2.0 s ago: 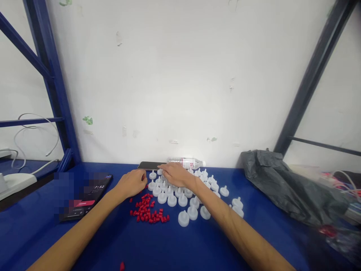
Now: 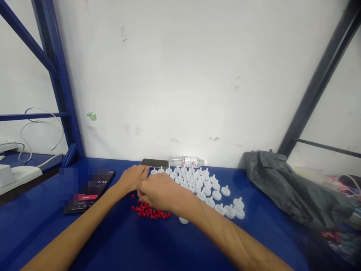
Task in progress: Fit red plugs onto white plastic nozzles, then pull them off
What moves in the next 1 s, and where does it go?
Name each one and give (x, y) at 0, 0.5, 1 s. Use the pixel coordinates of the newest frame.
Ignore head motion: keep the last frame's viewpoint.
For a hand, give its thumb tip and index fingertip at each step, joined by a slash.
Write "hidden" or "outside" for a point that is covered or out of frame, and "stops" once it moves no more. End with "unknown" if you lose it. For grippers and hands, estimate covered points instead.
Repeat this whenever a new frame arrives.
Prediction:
right hand: (143, 196)/(146, 201) (173, 146)/(177, 152) (237, 169)/(241, 169)

